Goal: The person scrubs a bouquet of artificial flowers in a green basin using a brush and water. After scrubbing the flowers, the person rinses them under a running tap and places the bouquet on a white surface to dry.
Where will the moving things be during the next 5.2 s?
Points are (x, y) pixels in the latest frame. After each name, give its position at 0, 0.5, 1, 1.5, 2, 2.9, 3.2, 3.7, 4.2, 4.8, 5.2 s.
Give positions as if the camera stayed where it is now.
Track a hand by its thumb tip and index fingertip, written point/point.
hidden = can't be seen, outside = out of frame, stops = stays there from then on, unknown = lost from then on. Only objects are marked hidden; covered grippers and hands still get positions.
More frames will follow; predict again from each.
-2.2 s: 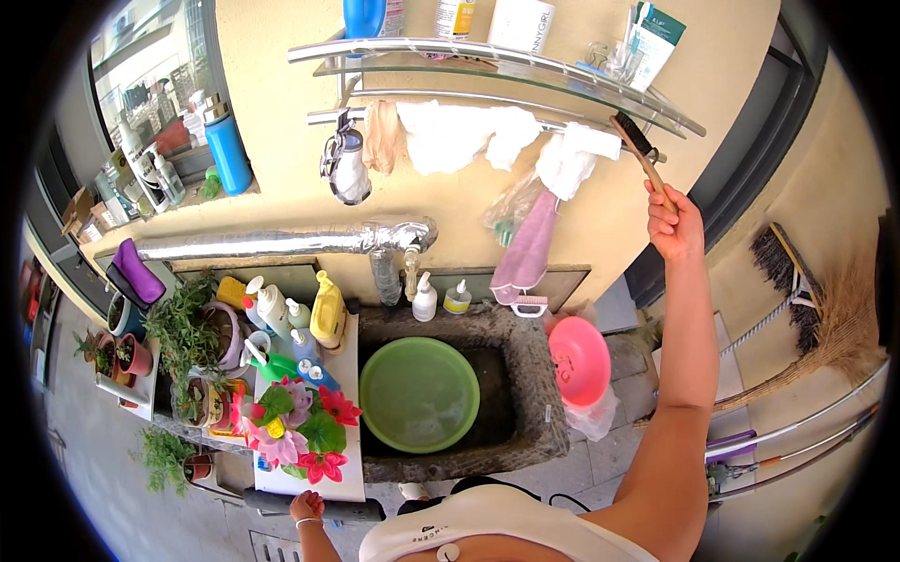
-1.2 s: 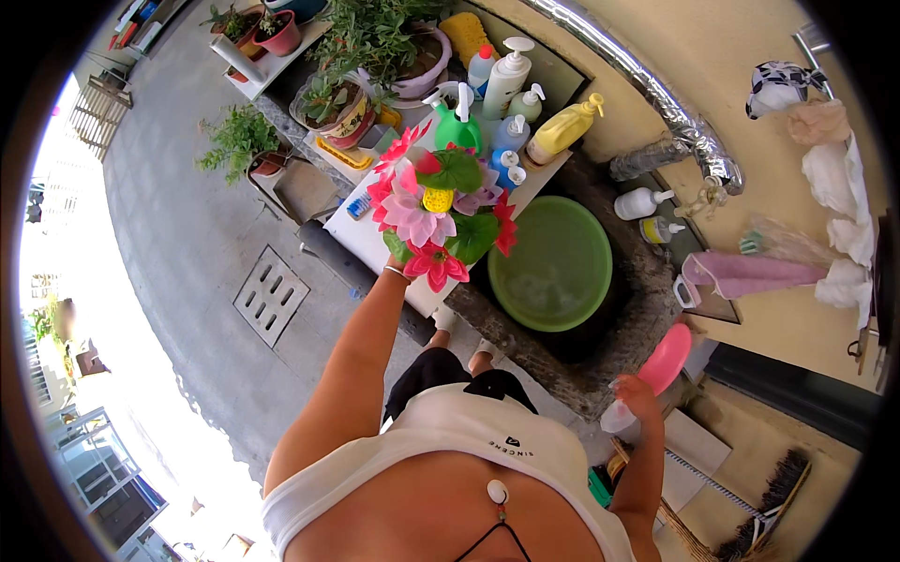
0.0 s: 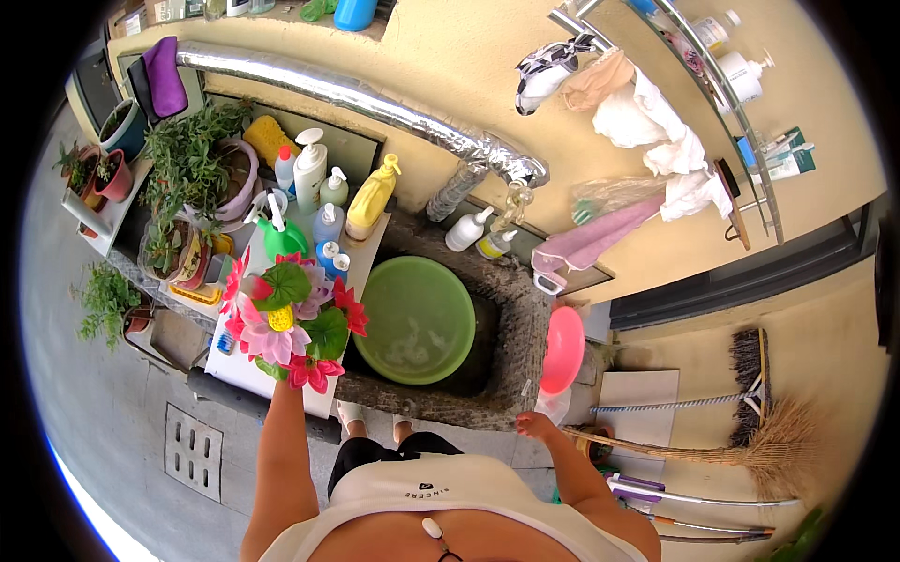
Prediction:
artificial lotus flower bouquet: (291, 320) (274, 349) (237, 426) outside outside hidden hidden hidden hidden hidden hidden
left hand: (282, 313)/(287, 300) (269, 342)/(274, 328) (231, 418)/(228, 395) outside/(214, 543) outside unknown
right hand: (517, 422)/(515, 420) (515, 426)/(514, 429) (510, 414)/(506, 416) (489, 397)/(486, 397) (399, 417)/(400, 413) (199, 425)/(203, 421) outside/(181, 561) unknown

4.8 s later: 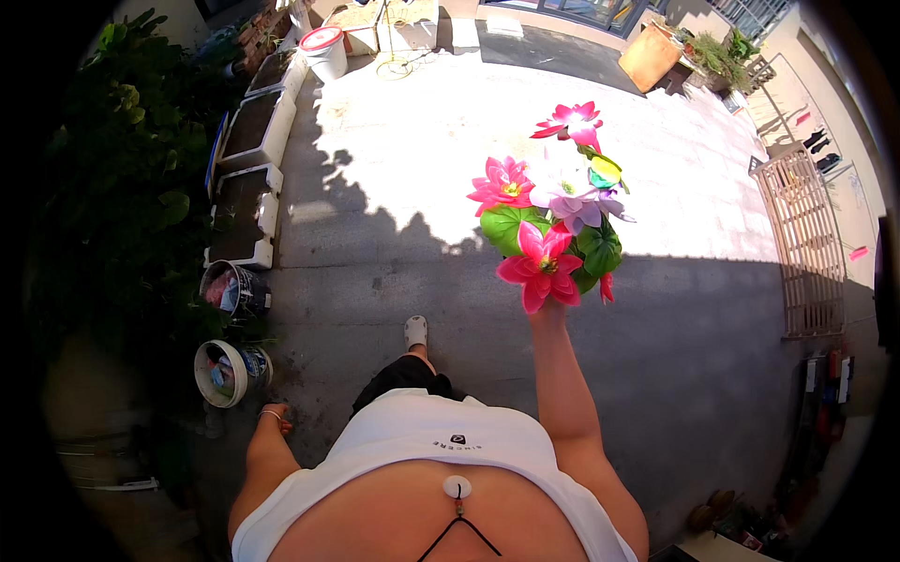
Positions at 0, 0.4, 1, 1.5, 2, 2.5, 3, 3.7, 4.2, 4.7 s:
artificial lotus flower bouquet: (554, 214) (513, 78) hidden hidden outside outside outside stops
left hand: (288, 402)/(286, 409) (325, 266)/(322, 264) (303, 287)/(305, 294) (308, 143)/(303, 144) outside outside outside outside outside outside
right hand: (567, 261)/(558, 239) (552, 164)/(542, 149) unknown

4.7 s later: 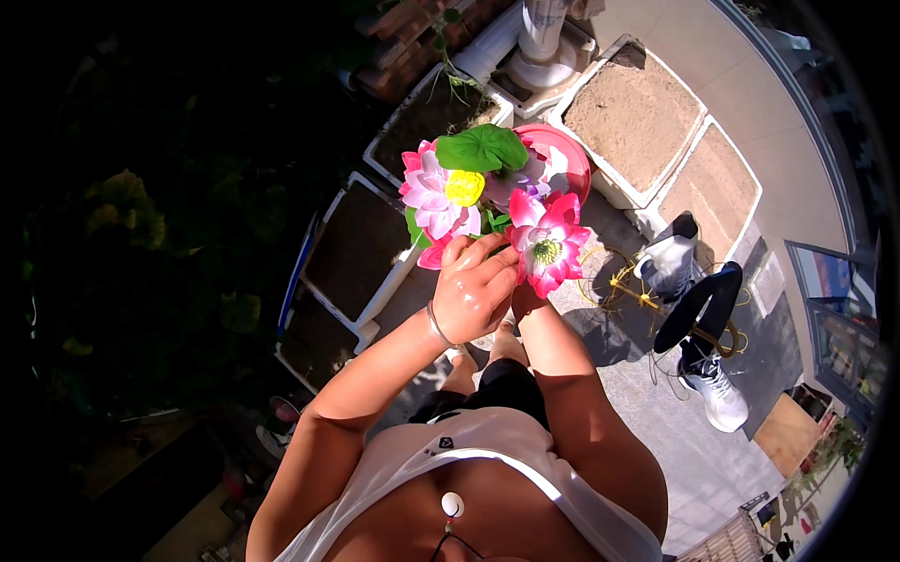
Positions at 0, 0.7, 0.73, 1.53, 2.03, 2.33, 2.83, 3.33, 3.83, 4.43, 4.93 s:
artificial lotus flower bouquet: (492, 208) hidden hidden hidden hidden (554, 188) stops
left hand: (505, 285)/(513, 273) (443, 365)/(444, 345) (437, 371)/(437, 352) (401, 400)/(401, 399) (398, 391)/(397, 389) (387, 388)/(387, 384) (399, 406)/(398, 412) (427, 403)/(417, 400) (496, 432)/(493, 428) (699, 405)/(697, 386) (725, 378)/(720, 361)

